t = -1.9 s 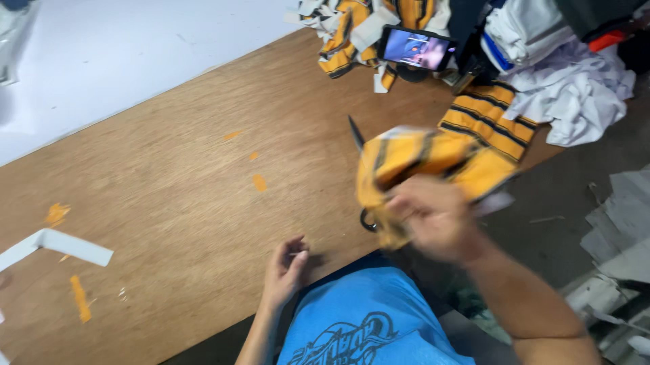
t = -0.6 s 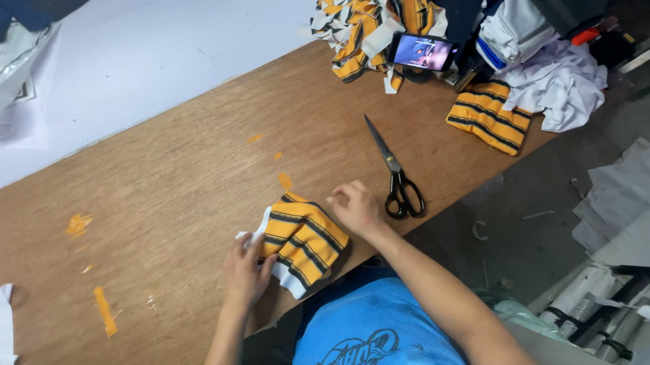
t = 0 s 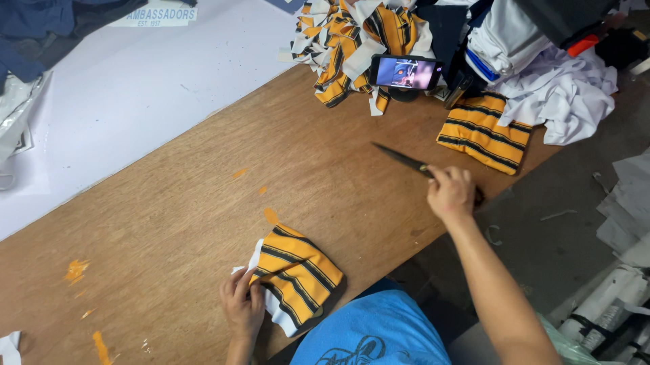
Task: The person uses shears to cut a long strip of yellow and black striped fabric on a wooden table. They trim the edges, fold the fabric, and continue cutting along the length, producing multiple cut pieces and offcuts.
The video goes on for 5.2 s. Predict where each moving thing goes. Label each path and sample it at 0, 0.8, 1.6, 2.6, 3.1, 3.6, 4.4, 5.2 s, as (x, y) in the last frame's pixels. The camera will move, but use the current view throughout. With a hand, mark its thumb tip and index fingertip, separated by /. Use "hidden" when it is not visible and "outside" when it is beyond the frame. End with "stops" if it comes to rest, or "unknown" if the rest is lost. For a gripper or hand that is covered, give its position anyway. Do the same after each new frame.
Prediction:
yellow and black striped fabric panel: (292, 276) (245, 274) (278, 251) (224, 262) (170, 273) (178, 276) (265, 251) (94, 145)
black tailor's shears: (429, 170) (442, 155) stops
left hand: (256, 283)/(253, 270) (165, 324)/(161, 304) (228, 315)/(214, 283) (64, 272)/(3, 279) (249, 273)/(243, 267) (268, 313)/(235, 290) (97, 311)/(100, 302) outside
right hand: (434, 181)/(431, 168) (294, 206)/(291, 200) (331, 242)/(311, 236) (328, 175)/(325, 181) (254, 249)/(252, 255) (278, 312)/(277, 291) (302, 161)/(288, 127) (273, 93)/(261, 78)

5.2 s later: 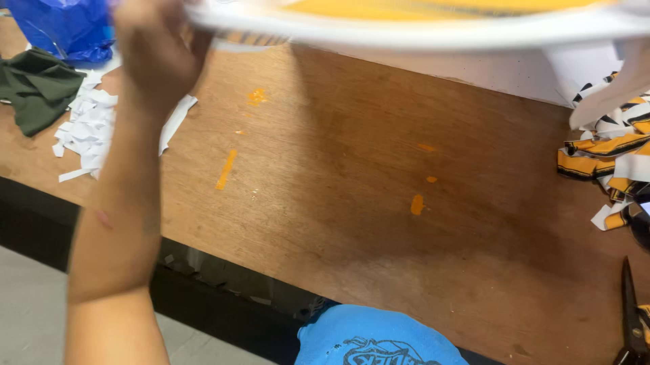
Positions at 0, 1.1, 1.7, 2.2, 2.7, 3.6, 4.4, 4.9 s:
yellow and black striped fabric panel: (416, 18) (453, 108) (454, 136) (453, 160) (432, 182) (418, 192) (422, 200) (425, 200)
black tailor's shears: (634, 330) (634, 330) (634, 330) (644, 315) (643, 328) (396, 315) (393, 313) (390, 309)
left hand: (219, 46)/(208, 46) (349, 229)/(352, 226) (379, 269)/(377, 259) (372, 273)/(370, 262) (371, 271)/(367, 268) stops
right hand: (562, 122)/(575, 98) (479, 201)/(496, 172) (476, 236)/(492, 209) (620, 335)/outside (610, 348)/(644, 351) outside (397, 362)/outside (394, 353)/(403, 361)

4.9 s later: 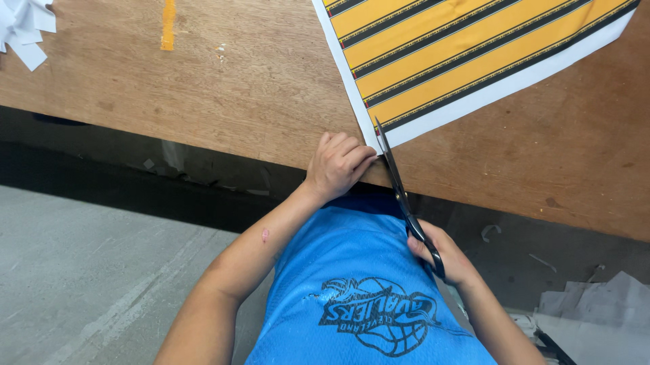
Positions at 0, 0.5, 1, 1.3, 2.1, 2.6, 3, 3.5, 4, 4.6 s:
yellow and black striped fabric panel: (457, 51) (461, 47) (458, 47) (461, 40) (456, 30) (462, 14) (465, 6) outside outside outside
black tailor's shears: (402, 197) (394, 177) (395, 174) (394, 167) (381, 142) (367, 114) (363, 106) (351, 98) (340, 65) (330, 34)
left hand: (374, 157)/(371, 154) (374, 159)/(371, 155) (375, 159)/(372, 155) (376, 162)/(372, 156) (376, 163)/(372, 157) (376, 164)/(369, 161) (369, 163)/(364, 160) (321, 42)/(316, 29) (322, 41)/(319, 33) (321, 35)/(317, 28)
right hand: (405, 239)/(412, 244) (396, 214)/(407, 224) (394, 215)/(410, 225) (399, 209)/(409, 218) (387, 186)/(401, 196) (380, 154)/(385, 168) (372, 155)/(379, 166) (368, 153)/(379, 169) (359, 129)/(371, 145) (356, 108)/(369, 125)

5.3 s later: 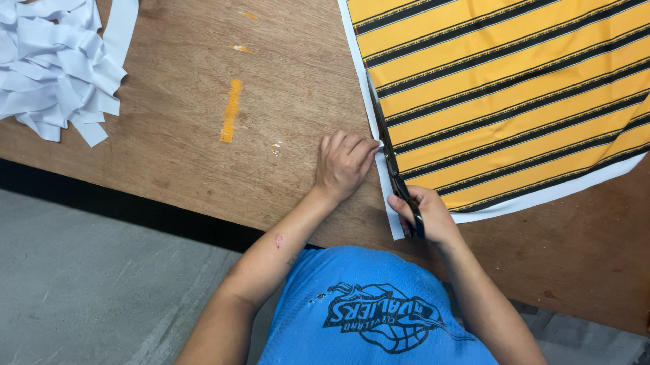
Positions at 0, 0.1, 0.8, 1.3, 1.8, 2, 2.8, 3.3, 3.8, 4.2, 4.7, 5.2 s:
yellow and black striped fabric panel: (503, 101) (503, 100) (501, 95) (496, 92) (493, 87) (492, 85) (490, 82) (489, 79) (489, 72) (489, 65) (488, 59) (486, 57)
black tailor's shears: (390, 154) (390, 148) (383, 126) (376, 92) (371, 80) (367, 65) (359, 42) (355, 29) (350, 8) outside outside outside
right hand: (389, 197)/(401, 212) (391, 192)/(402, 207) (379, 166)/(391, 184) (376, 135)/(379, 152) (371, 118)/(382, 140) (367, 105)/(378, 128) (357, 79)/(373, 107) (354, 66)/(366, 96) (343, 49)/(362, 78) (340, 14)/(361, 52) (333, 4)/(357, 41) outside/(349, 19)

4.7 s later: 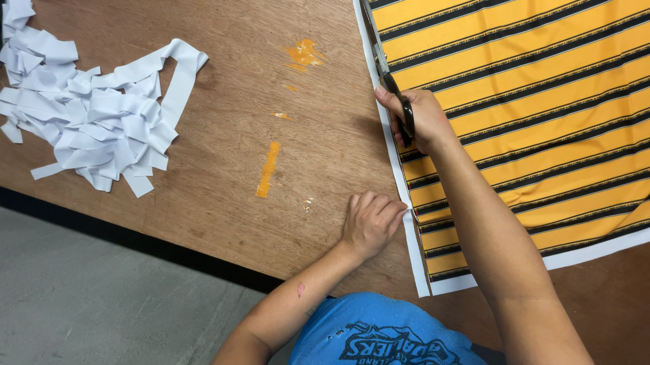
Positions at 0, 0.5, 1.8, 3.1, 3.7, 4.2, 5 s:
yellow and black striped fabric panel: (520, 130) (517, 127) (517, 129) (562, 155) (618, 166) stops
black tailor's shears: (380, 59) (377, 46) (375, 34) (467, 196) (579, 343) (606, 362) (606, 362)
long white fabric strip: hidden hidden hidden (415, 197) (517, 339) outside (559, 364)
left hand: (405, 212)/(403, 208) (404, 211)/(401, 208) (405, 216)/(402, 212) (416, 230)/(416, 224) outside outside (427, 259)/(422, 252)
right hand: (376, 90)/(395, 118) (371, 70)/(389, 100) (369, 54)/(389, 87) (458, 236)/(472, 247) outside outside outside

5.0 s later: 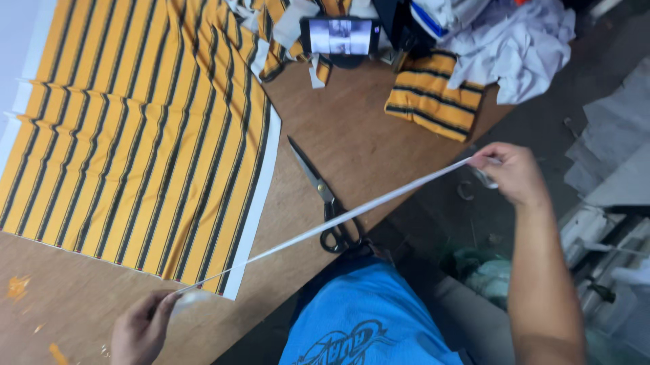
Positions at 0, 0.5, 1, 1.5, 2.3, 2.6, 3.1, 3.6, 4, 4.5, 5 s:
yellow and black striped fabric panel: (137, 137) (137, 137) (137, 137) (143, 141) (124, 223) (162, 217) (170, 222) (204, 242) (189, 286) (100, 185) (51, 71)
black tailor's shears: (326, 195) (326, 195) (326, 195) (305, 178) (378, 128) stops
long white fabric strip: (330, 223) (329, 269) hidden hidden hidden hidden hidden hidden hidden hidden hidden
left hand: (178, 301)/(181, 297) (350, 321)/(352, 288) (312, 271)/(305, 255) (215, 266)/(209, 263) (220, 335)/(224, 304) (151, 294)/(132, 282) outside/(182, 345) (183, 273)/(184, 257) (17, 333)/(7, 324) unknown
right hand: (463, 168)/(464, 168) (343, 292)/(330, 275) (545, 23)/(559, 18) (297, 204)/(299, 167) (236, 329)/(225, 316) (243, 308)/(239, 294) outside outside/(201, 362) (485, 229)/(444, 211) outside outside

